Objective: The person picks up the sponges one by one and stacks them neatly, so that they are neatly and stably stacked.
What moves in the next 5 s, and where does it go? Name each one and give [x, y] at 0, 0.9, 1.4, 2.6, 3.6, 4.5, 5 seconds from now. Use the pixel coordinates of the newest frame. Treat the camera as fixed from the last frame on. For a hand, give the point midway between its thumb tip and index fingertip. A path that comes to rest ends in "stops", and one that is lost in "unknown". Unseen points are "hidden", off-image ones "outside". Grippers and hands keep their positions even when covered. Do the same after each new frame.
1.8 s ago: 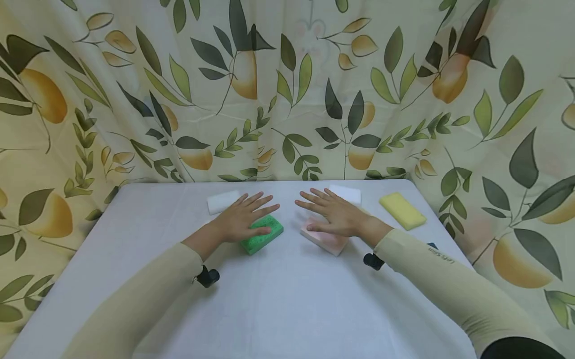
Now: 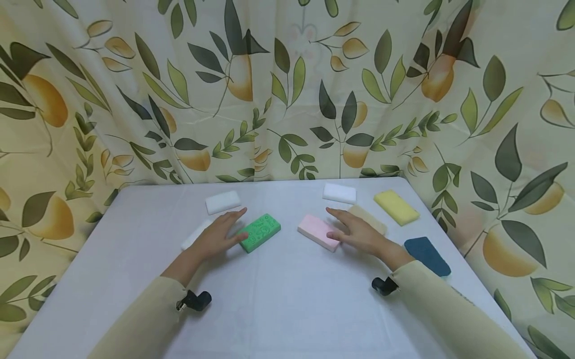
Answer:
green sponge: [258, 232] [258, 232] [257, 232] [258, 232] [259, 232] [268, 240] [277, 245]
left hand: [258, 221] [261, 230] [264, 232] [265, 234] [266, 235] [275, 240] [282, 246]
right hand: [337, 221] [335, 231] stops

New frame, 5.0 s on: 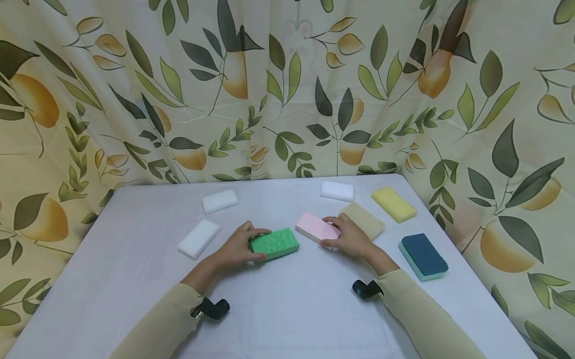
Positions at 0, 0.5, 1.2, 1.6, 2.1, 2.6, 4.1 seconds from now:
green sponge: [274, 244] [284, 249] stops
left hand: [280, 245] [289, 249] stops

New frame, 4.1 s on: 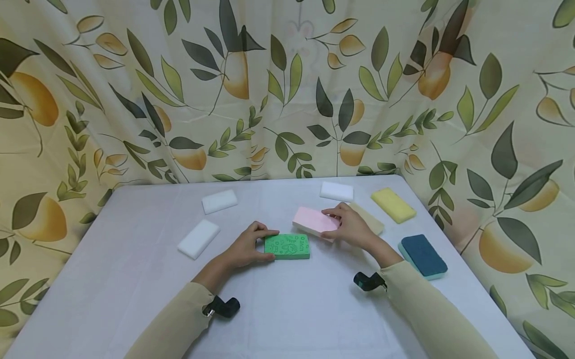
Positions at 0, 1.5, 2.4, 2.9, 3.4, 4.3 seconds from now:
pink sponge: [316, 222] [299, 231] [291, 238] [289, 239] stops
right hand: [332, 224] [316, 231] [307, 236] [304, 239] stops

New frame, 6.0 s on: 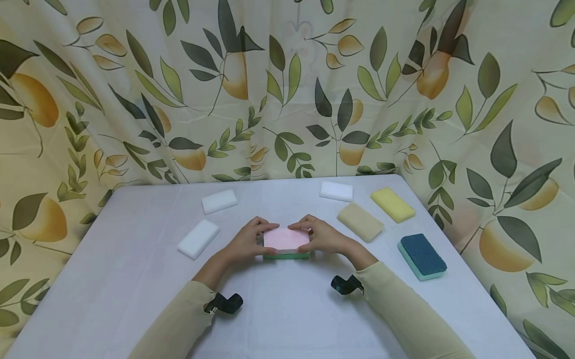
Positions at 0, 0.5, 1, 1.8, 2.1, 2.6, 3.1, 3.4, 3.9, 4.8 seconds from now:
right hand: [302, 240] [303, 240] [303, 239] [313, 238] [325, 231] [348, 219] [368, 213] [371, 214] [370, 219] [369, 219]

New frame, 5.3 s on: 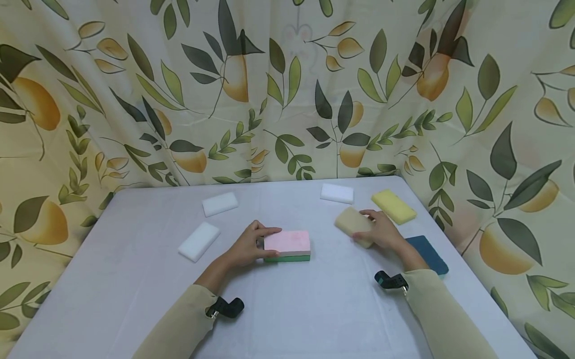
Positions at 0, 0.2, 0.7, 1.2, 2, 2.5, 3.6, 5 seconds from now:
beige sponge: [357, 226] [355, 228] [348, 229] [342, 228] [332, 226] [324, 226] [306, 229] [291, 236]
right hand: [366, 223] [364, 223] [358, 223] [352, 223] [342, 221] [335, 222] [318, 227] [302, 233]

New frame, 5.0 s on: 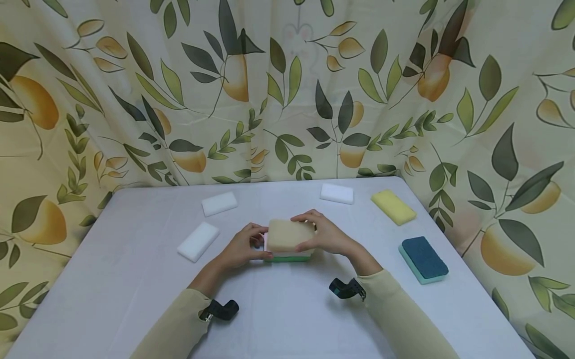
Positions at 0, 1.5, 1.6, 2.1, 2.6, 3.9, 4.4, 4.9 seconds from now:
left hand: [283, 243] [282, 243] [282, 243] [282, 243] [281, 241] [293, 235] stops

